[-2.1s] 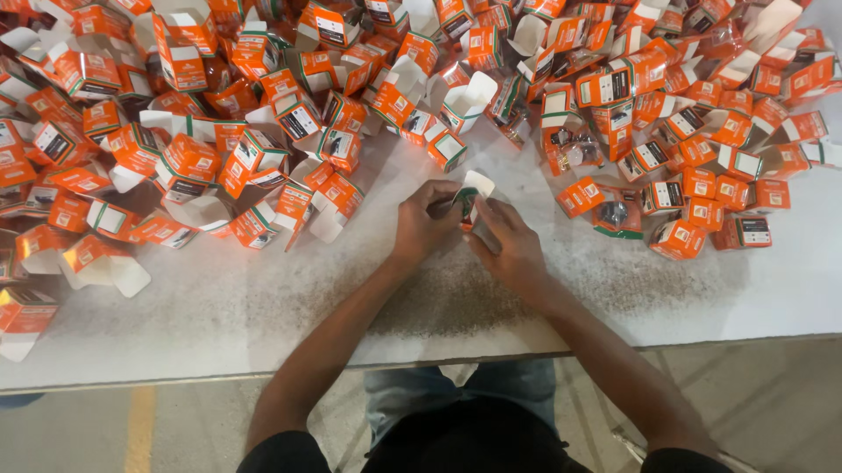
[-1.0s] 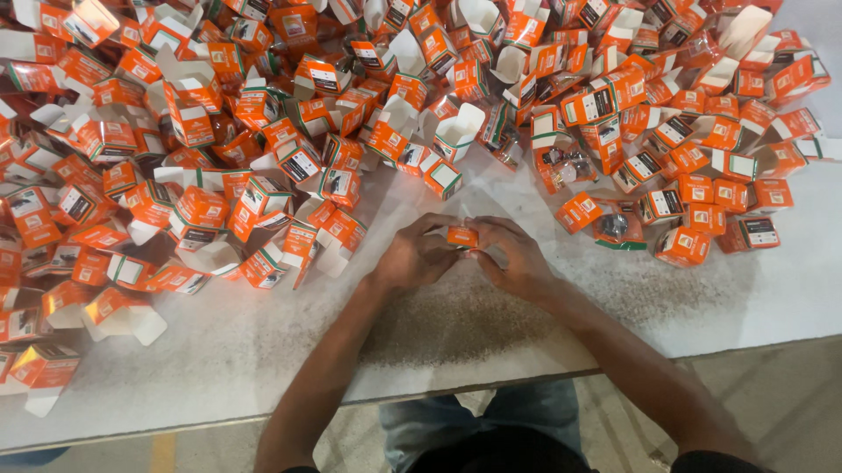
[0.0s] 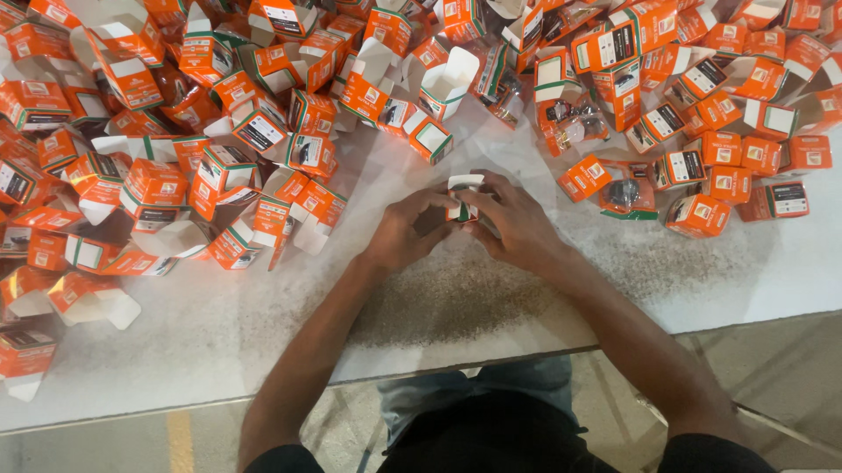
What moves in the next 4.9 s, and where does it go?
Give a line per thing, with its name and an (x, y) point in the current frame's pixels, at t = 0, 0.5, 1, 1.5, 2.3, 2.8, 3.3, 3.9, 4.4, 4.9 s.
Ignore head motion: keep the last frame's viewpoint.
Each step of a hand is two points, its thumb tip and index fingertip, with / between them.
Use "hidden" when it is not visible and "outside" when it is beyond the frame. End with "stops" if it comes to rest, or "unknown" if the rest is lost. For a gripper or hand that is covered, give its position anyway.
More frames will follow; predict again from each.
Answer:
small orange carton: (463, 204) (460, 196) (454, 185) (458, 196) (460, 200) (466, 203) (472, 195) (549, 144) stops
small orange carton: (430, 139) (430, 139) (430, 139) (430, 139) (430, 139) (430, 139) (430, 139) (427, 140) (432, 224) (437, 315)
orange plastic packet with green edge: (500, 85) (500, 85) (500, 85) (500, 85) (500, 85) (500, 85) (500, 85) (503, 52) (575, 126) (552, 295)
left hand: (457, 230)/(452, 201) (459, 221)/(451, 191) (461, 212)/(448, 190) (454, 217)/(449, 202) (455, 216)/(462, 197) (466, 226)/(455, 213) (457, 230)/(461, 202) (444, 137)/(407, 92) (463, 230)/(449, 184) (466, 305)/(443, 269)
right hand: (466, 230)/(459, 193) (464, 223)/(454, 188) (465, 206)/(482, 164) (466, 216)/(459, 193) (474, 204)/(466, 189) (483, 219)/(469, 208) (476, 218)/(467, 200) (478, 83)/(484, 14) (597, 104)/(610, 81) (568, 278)/(567, 265)

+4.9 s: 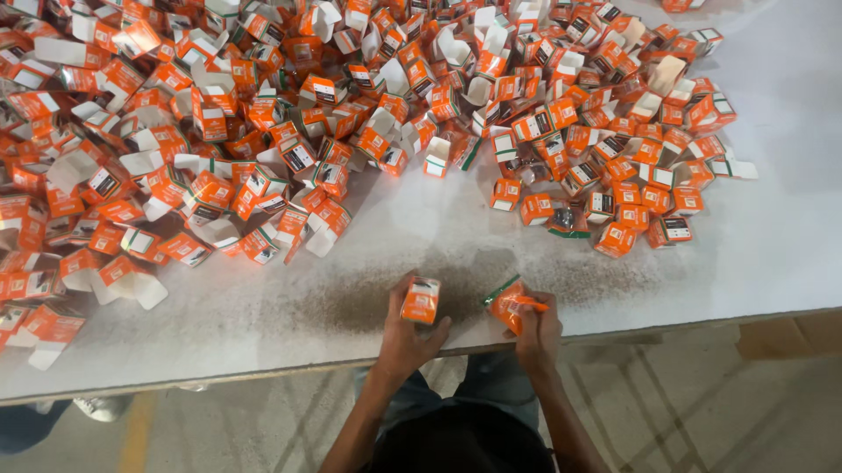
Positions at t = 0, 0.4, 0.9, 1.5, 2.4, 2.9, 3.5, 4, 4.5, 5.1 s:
small orange carton: (421, 301) (427, 306) (440, 252) (455, 252) (454, 252) (456, 248) (455, 249) (454, 249) (447, 231) (446, 233)
orange plastic packet with green edge: (510, 304) (506, 304) (503, 296) (457, 256) (457, 265) (454, 257) hidden hidden hidden hidden
left hand: (443, 321)/(425, 287) (444, 314)/(434, 283) (454, 270)/(447, 242) (461, 285)/(466, 222) (458, 284)/(461, 228) (457, 274)/(448, 231) (454, 253)/(443, 238) (450, 275)/(454, 241) (447, 250)/(445, 232) (442, 251)/(444, 230)
right hand: (526, 304)/(525, 296) (520, 308)/(521, 298) (520, 291)/(522, 276) (463, 254)/(472, 248) (465, 264)/(460, 260) (459, 261)/(464, 250) (460, 275)/(463, 246) (460, 274)/(457, 246) (456, 248)/(452, 235) (456, 246)/(451, 229)

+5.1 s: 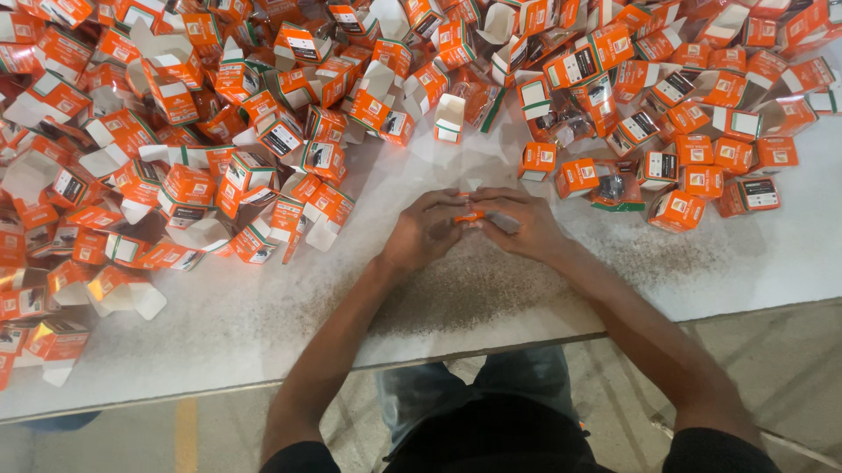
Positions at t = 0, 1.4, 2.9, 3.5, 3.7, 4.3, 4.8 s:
small orange carton: (468, 214) (574, 140) stops
small orange carton: (449, 118) (422, 201) (466, 238) (461, 232) (460, 227) (454, 206) (436, 180)
orange plastic packet with green edge: (483, 104) (462, 87) (472, 242) (464, 238) (463, 232) hidden hidden
left hand: (464, 231)/(466, 207) (437, 217)/(427, 182) (467, 274)/(473, 208) (465, 260)/(469, 206) (469, 254)/(467, 206) (459, 224)/(451, 180) (445, 209)/(445, 164)
right hand: (480, 224)/(473, 205) (460, 122)/(447, 94) (487, 270)/(486, 233) (477, 258)/(474, 225) (471, 246)/(474, 225) (455, 203)/(459, 190) (441, 196)/(442, 190)

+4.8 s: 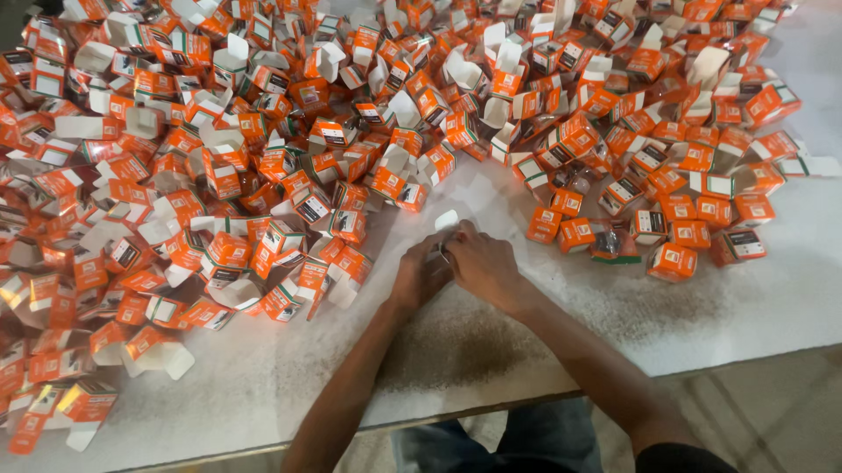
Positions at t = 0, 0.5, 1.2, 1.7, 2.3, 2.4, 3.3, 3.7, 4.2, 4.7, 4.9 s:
small orange carton: (447, 242) (450, 245) (435, 238) (439, 231) (442, 243) (442, 247) (443, 245) (442, 246) (489, 216) (536, 186) (536, 186)
small orange carton: (412, 196) (412, 196) (412, 196) (412, 196) (412, 196) (412, 196) (412, 196) (412, 196) (412, 196) (446, 237) (463, 282)
left hand: (456, 269)/(454, 228) (459, 273)/(448, 229) (426, 243)/(419, 233) (432, 246)/(425, 227) (436, 263)/(435, 252) (436, 264)/(426, 250) (442, 274)/(435, 263) (444, 270)/(440, 256) (413, 236)/(396, 196) (444, 258)/(437, 225) (479, 301)/(472, 286)
right hand: (452, 258)/(453, 252) (458, 263)/(458, 256) (444, 264)/(448, 230) (449, 256)/(444, 226) (451, 262)/(442, 249) (453, 263)/(450, 254) (458, 266)/(446, 259) (454, 265)/(452, 256) (494, 241)/(487, 202) (469, 155)/(479, 124) (471, 135)/(475, 120)

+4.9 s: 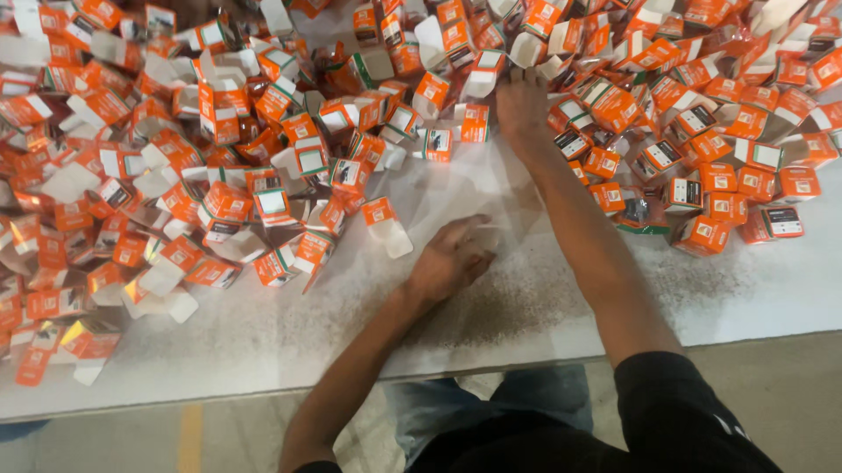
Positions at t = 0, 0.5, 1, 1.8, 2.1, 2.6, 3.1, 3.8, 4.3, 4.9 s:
small orange carton: (479, 243) (471, 241) (479, 254) (475, 204) (474, 205) (472, 202) (468, 214) (466, 221) (468, 218) (539, 166)
small orange carton: (438, 143) (438, 143) (438, 143) (438, 143) (438, 143) (438, 143) (438, 143) (438, 143) (438, 143) (436, 198)
small orange carton: (472, 122) (472, 122) (472, 122) (472, 122) (472, 122) (472, 122) (472, 122) (472, 122) (472, 122) (459, 179)
orange plastic packet with green edge: hidden (510, 224) (483, 250) hidden hidden hidden hidden hidden hidden hidden
left hand: (491, 262)/(486, 246) (499, 267)/(480, 199) (493, 261)/(482, 200) (482, 236)/(467, 184) (473, 231)/(464, 189) (469, 229)/(465, 205) (466, 234)/(458, 224) (467, 237)/(465, 219) (463, 242)/(452, 235) (433, 219)/(433, 189)
right hand: (496, 79)/(501, 61) (532, 229)/(546, 200) (492, 290)/(485, 245) (474, 230)/(474, 207) (463, 238)/(477, 203) (474, 230)/(474, 194) (476, 234)/(472, 217) (476, 229)/(472, 211) (474, 249)/(469, 232) (466, 221)/(466, 176)

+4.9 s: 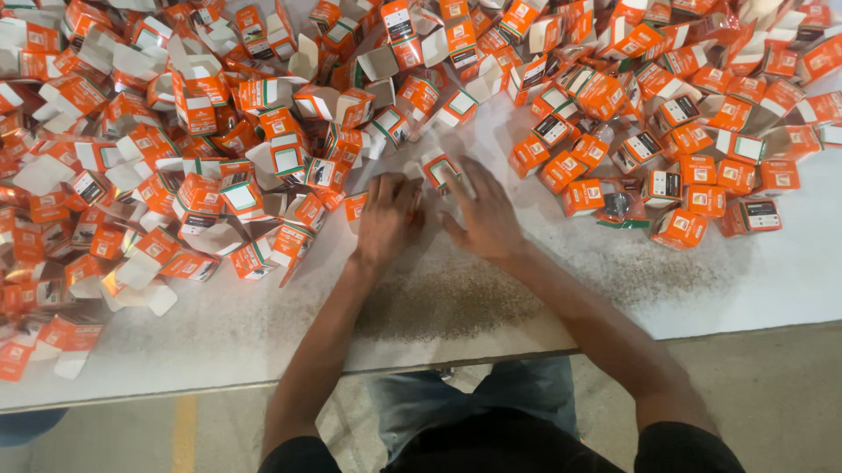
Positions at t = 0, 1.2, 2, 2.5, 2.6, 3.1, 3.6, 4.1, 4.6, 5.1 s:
small orange carton: (410, 194) (469, 248) (457, 229) (460, 246) (460, 242) (455, 240) (458, 232) (458, 216) (446, 199) (447, 203)
small orange carton: (441, 172) (484, 159) stops
orange plastic packet with green edge: hidden hidden (482, 229) (461, 245) (462, 241) (455, 242) (458, 236) hidden hidden hidden
left hand: (418, 213)/(418, 182) (479, 268)/(482, 243) (477, 260)/(466, 186) (478, 261)/(473, 194) (475, 264)/(474, 195) (473, 257)/(469, 188) (469, 254)/(466, 191) (460, 248)/(440, 192) (442, 225)/(434, 202) (445, 229)/(437, 200)
right hand: (450, 214)/(449, 169) (566, 129)/(572, 104) (483, 229)/(493, 212) (475, 253)/(473, 227) (474, 254)/(482, 235) (462, 265)/(461, 225) (464, 236)/(458, 231) (461, 241)/(456, 233) (449, 239)/(449, 195) (453, 234)/(451, 197)

